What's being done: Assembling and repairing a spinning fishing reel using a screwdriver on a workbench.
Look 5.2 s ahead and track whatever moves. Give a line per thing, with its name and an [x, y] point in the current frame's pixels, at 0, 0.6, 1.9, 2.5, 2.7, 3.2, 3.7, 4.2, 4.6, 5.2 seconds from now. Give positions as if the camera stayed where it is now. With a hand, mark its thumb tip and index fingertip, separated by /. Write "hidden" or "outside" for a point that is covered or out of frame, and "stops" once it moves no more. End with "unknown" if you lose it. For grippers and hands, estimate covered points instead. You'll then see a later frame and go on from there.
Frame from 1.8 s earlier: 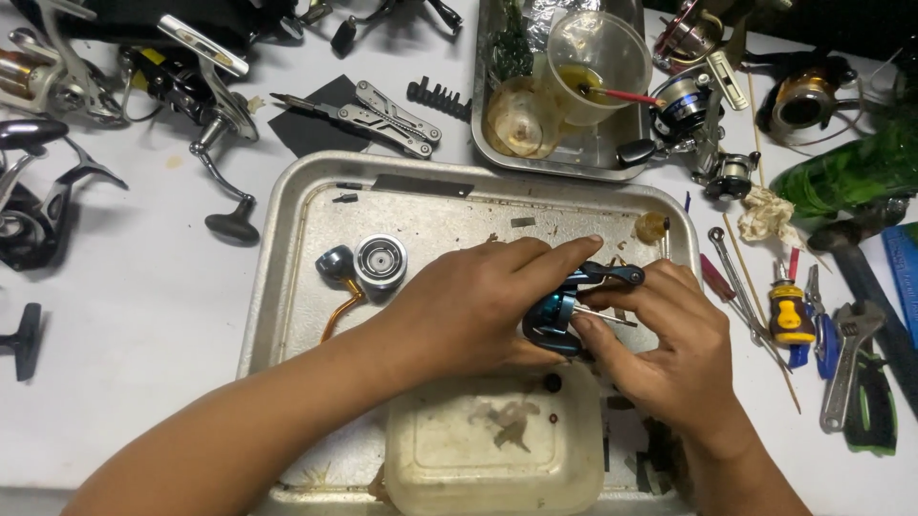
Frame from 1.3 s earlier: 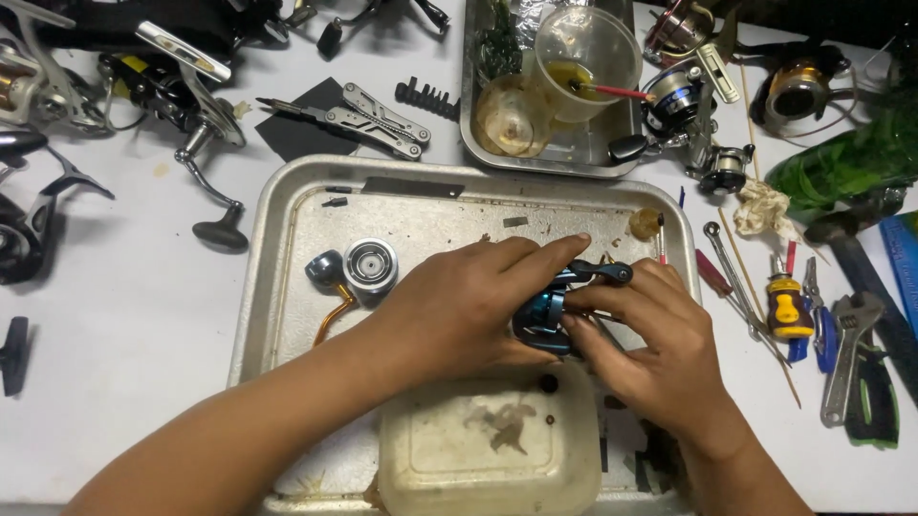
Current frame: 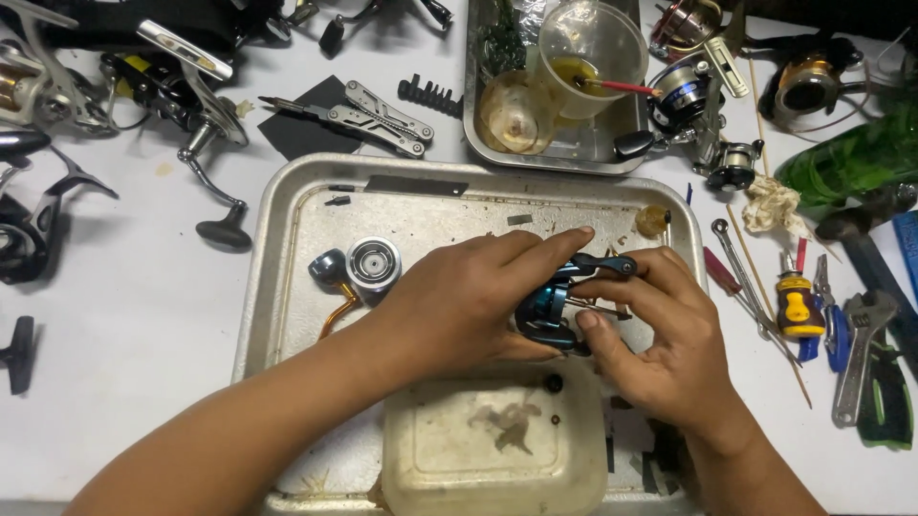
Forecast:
blue spinning reel with gold bail: [551, 302] [551, 302] [552, 305] [550, 304] [551, 301] [556, 311] [542, 278] [527, 261] [512, 250] [506, 238]
metal ring wrench: [743, 277] [743, 277] [743, 277] [743, 277] [743, 277] [743, 277] [743, 277] [736, 268] [725, 263] [798, 234]
left hand: [560, 363]/[583, 237] [561, 357]/[583, 233] [569, 365]/[585, 240] [564, 356]/[586, 239] [558, 361]/[586, 237] [569, 356]/[594, 248] [543, 344]/[573, 210] [543, 337]/[561, 193] [530, 320]/[546, 186] [525, 306]/[532, 169]
right hand: [583, 311]/[577, 290] [580, 305]/[583, 287] [567, 306]/[576, 298] [566, 301]/[576, 295] [568, 303]/[575, 293] [573, 307]/[588, 302] [694, 275]/[693, 266] [740, 266]/[744, 240] [723, 273]/[732, 243] [800, 219]/[804, 197]

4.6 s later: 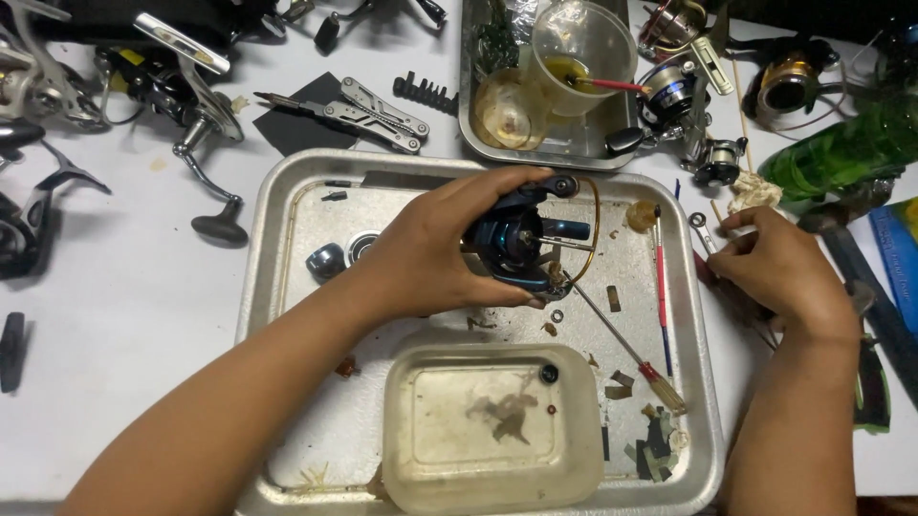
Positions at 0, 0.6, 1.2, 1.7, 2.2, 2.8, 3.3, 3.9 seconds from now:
blue spinning reel with gold bail: [514, 239] [507, 228] [507, 223] [510, 202] [556, 269] [530, 250] [524, 240] [536, 253]
metal ring wrench: [714, 255] [783, 226] [641, 264] [694, 233] [669, 261] [667, 256] [633, 264] [595, 269]
screwdriver with dark red handle: [716, 280] [725, 252] stops
left hand: [531, 308]/[547, 176] [526, 295]/[532, 160] [529, 281]/[531, 157] [539, 246]/[497, 165] [555, 324]/[532, 264] [551, 296]/[557, 185] [532, 287]/[549, 175] [549, 275]/[560, 180]
right hand: [713, 265]/[721, 236] [785, 211]/[788, 191] [637, 281]/[639, 250] [646, 251]/[639, 234] [608, 263]/[606, 235] [673, 266]/[659, 217] [620, 279]/[623, 248] [576, 287]/[566, 256]

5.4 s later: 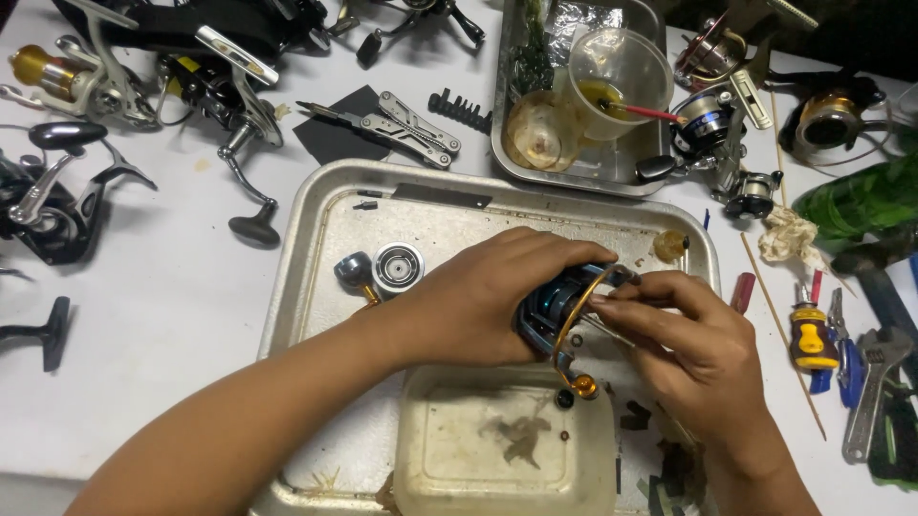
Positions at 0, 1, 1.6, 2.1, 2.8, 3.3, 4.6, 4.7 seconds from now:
blue spinning reel with gold bail: [559, 308] [564, 298] [561, 304] [563, 296] [572, 306] [567, 327] [567, 317] [571, 315]
metal ring wrench: [620, 304] [615, 319] [622, 314] [613, 319] [619, 329] [626, 320] [627, 310] [625, 311]
left hand: [576, 353]/[607, 262] [570, 312]/[599, 240] [572, 330]/[606, 260] [570, 294]/[596, 236] [587, 320]/[606, 250] [584, 348]/[615, 289] [583, 344]/[608, 271] [586, 352]/[612, 268]
right hand: [617, 323]/[601, 304] [596, 334]/[593, 311] [622, 326]/[608, 305] [596, 329]/[589, 316] [607, 331]/[596, 310] [624, 338]/[609, 328] [633, 321]/[601, 307] [639, 324]/[604, 310]

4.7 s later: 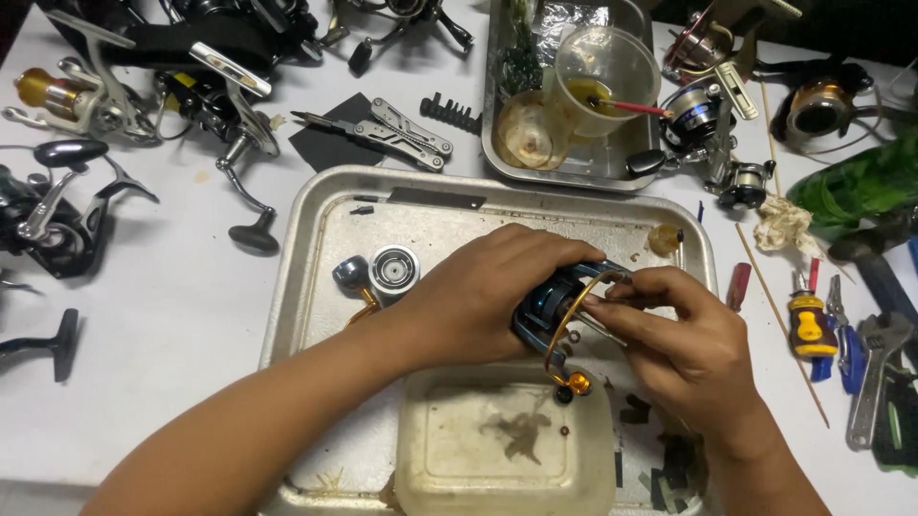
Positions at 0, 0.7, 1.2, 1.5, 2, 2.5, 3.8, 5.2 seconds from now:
blue spinning reel with gold bail: [559, 308] [554, 289] [556, 302] [553, 306] [535, 268] [536, 253] [542, 271] [557, 313]
metal ring wrench: [614, 304] [605, 311] [605, 322] [603, 326] [677, 292] [673, 322] [616, 282] [599, 321]
left hand: [576, 345]/[596, 261] [570, 308]/[583, 232] [570, 321]/[590, 247] [574, 330]/[590, 254] [553, 299]/[562, 204] [571, 325]/[556, 210] [568, 309]/[569, 210] [579, 351]/[593, 255]
right hand: [629, 316]/[593, 303] [596, 329]/[579, 306] [592, 331]/[578, 312] [597, 332]/[579, 308] [645, 314]/[665, 269] [601, 318]/[598, 292] [614, 308]/[611, 289] [607, 324]/[586, 303]

